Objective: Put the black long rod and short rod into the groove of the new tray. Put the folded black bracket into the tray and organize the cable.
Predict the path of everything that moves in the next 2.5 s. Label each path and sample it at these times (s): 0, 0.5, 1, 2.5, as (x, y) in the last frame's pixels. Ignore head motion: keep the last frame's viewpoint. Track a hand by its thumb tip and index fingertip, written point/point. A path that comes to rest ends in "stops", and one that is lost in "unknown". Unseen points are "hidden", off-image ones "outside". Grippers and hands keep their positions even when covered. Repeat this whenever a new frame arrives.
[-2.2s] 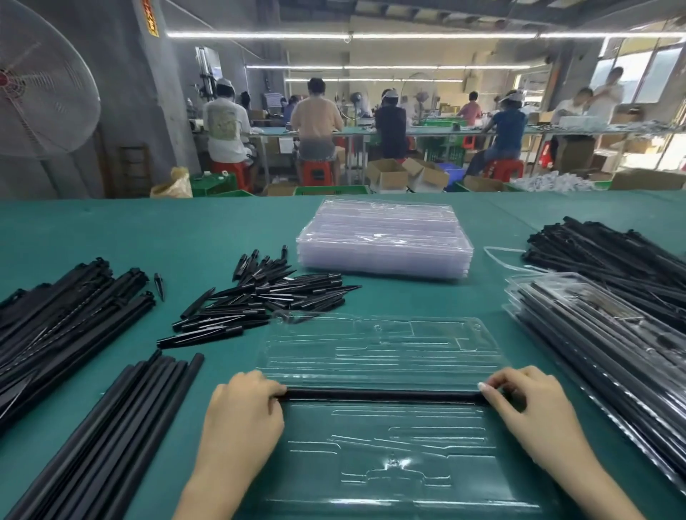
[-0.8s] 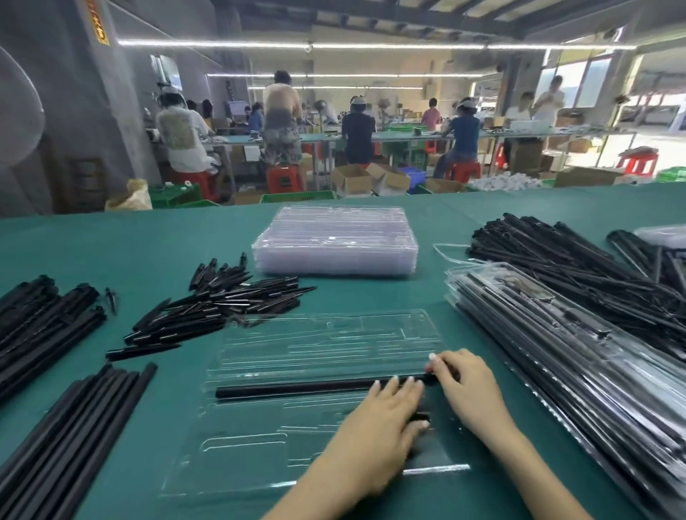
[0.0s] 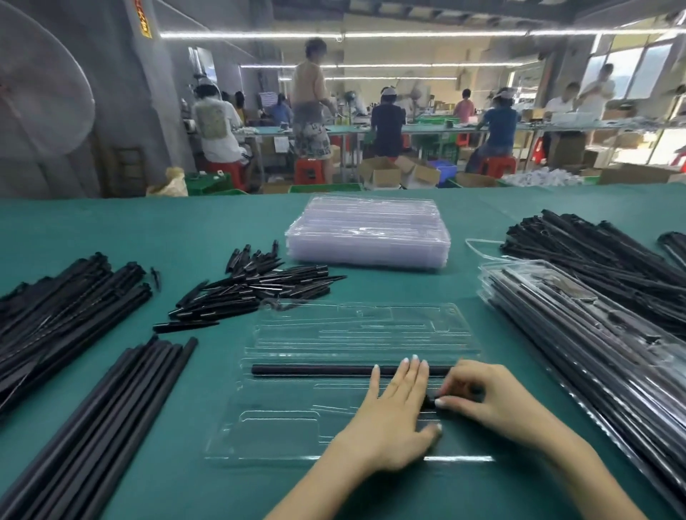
short pointed black rod: (428, 404) (407, 400) stops

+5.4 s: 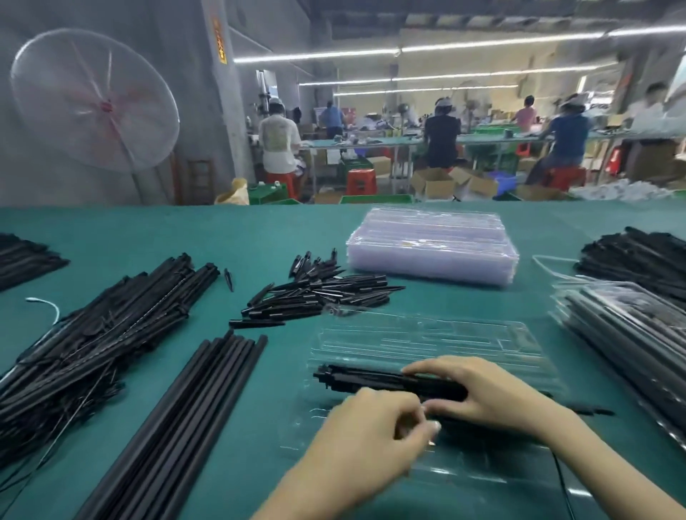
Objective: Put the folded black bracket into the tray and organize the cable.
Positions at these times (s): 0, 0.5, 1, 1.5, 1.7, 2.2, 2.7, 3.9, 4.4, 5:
folded black bracket with cable: (429, 393) (426, 396) (414, 394) (413, 393) (411, 393) (407, 396) (414, 399) (422, 390) (421, 397) (428, 404)
left hand: (433, 418)/(417, 435) (299, 356)/(315, 348) (316, 370)/(326, 374) (317, 375)/(324, 380) (315, 378)/(322, 381) (317, 387)/(333, 378) (347, 388)/(349, 385) (313, 388)/(336, 367) (324, 392)/(340, 379) (347, 395)/(348, 403)
right hand: (418, 410)/(395, 370) (410, 395)/(400, 387) (398, 400)/(390, 382) (414, 374)/(417, 381) (412, 381)/(419, 389) (416, 396)/(434, 399) (417, 396)/(435, 397) (507, 380)/(500, 387) (500, 410)/(494, 400) (505, 405)/(513, 404)

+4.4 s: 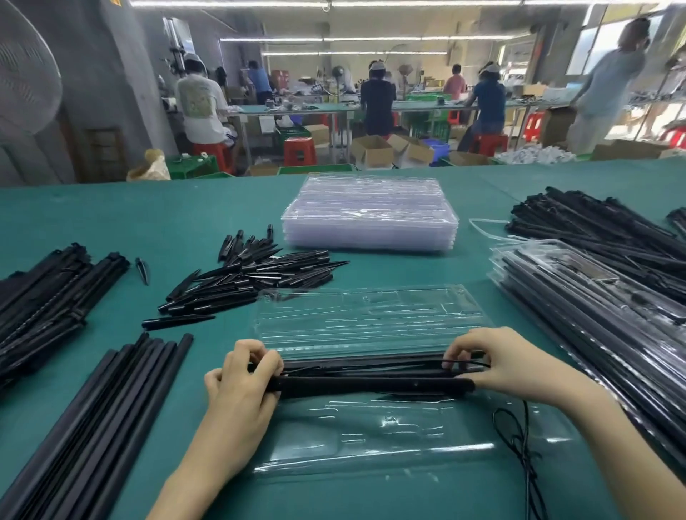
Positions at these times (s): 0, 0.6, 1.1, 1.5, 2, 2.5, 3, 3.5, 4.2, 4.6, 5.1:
folded black bracket with cable: (370, 382) (377, 387) (376, 390) (375, 390) (374, 388) (372, 385) (370, 388) (359, 385) (354, 387) (363, 386) (367, 387)
left hand: (264, 391)/(280, 376) (290, 392)/(290, 402) (238, 414)/(296, 394) (287, 429)/(319, 384) (256, 408)/(283, 375) (266, 397)/(288, 381) (257, 416)/(285, 357) (199, 410)/(225, 354) (255, 387)/(261, 364) (256, 390)/(262, 356) (257, 385)/(269, 356)
right hand: (449, 382)/(443, 373) (453, 375)/(461, 374) (432, 369)/(445, 367) (423, 367)/(452, 377) (424, 353)/(462, 366) (438, 369)/(457, 385) (432, 382)/(451, 397) (424, 384)/(447, 404) (399, 382)/(390, 381) (382, 378)/(388, 380) (377, 359)/(383, 373)

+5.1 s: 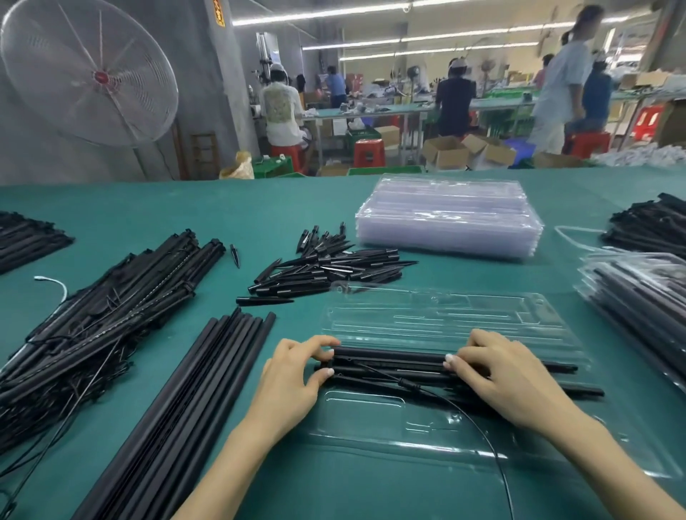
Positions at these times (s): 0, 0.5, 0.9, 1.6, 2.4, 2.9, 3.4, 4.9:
left hand: (330, 363)/(344, 338) (402, 369)/(417, 333) (411, 391)/(418, 345) (411, 393)/(435, 363) unknown
right hand: (446, 356)/(450, 371) (473, 473)/(492, 450) (519, 389)/(508, 411) (533, 370)/(562, 376) unknown

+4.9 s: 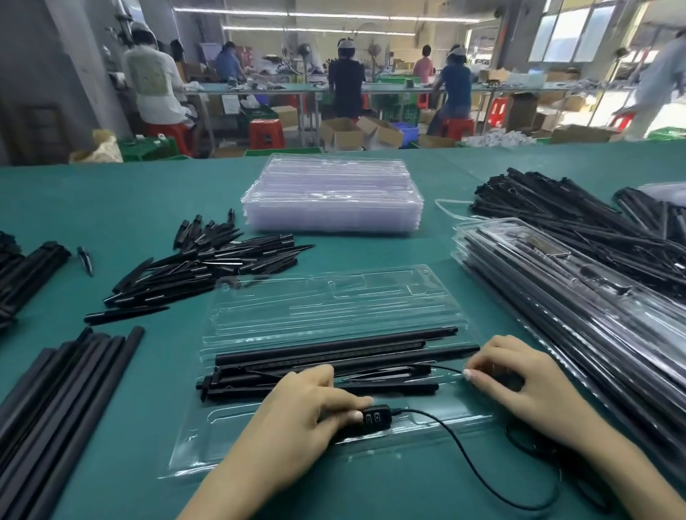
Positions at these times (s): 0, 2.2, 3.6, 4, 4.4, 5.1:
left hand: (369, 410)/(384, 400) (124, 473)/(165, 436) (110, 449)/(60, 508) (93, 374)/(93, 372) (383, 465)/(376, 430) (439, 399)/(431, 346)
right hand: (465, 380)/(468, 381) (466, 389)/(454, 377) (465, 389)/(454, 378) (464, 387)/(454, 379) (525, 376)/(508, 350) (516, 360)/(529, 338)

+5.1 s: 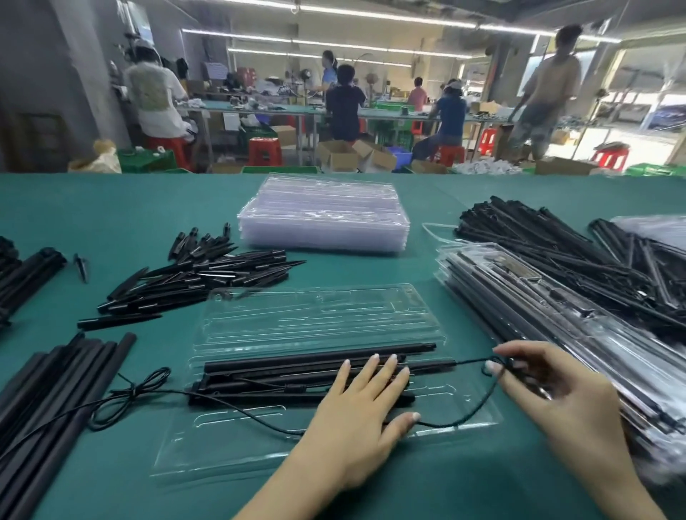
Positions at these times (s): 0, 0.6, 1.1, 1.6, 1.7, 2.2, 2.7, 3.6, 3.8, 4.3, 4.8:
left hand: (414, 409)/(410, 359) (407, 405)/(406, 352) (412, 406)/(407, 351) (408, 403)/(409, 353) (409, 402)/(409, 353) (402, 400)/(411, 355) (378, 392)/(417, 348) (440, 399)/(439, 387) (443, 412)/(432, 382) (417, 394)/(418, 353) (414, 400)/(418, 357)
right hand: (484, 372)/(494, 352) (441, 363)/(450, 328) (454, 397)/(434, 379) (444, 412)/(409, 410) (444, 413)/(409, 413) (475, 388)/(448, 366) (454, 399)/(453, 397) (428, 417)/(439, 397) (444, 406)/(442, 408) (445, 426)/(454, 423) (442, 418)/(428, 393)

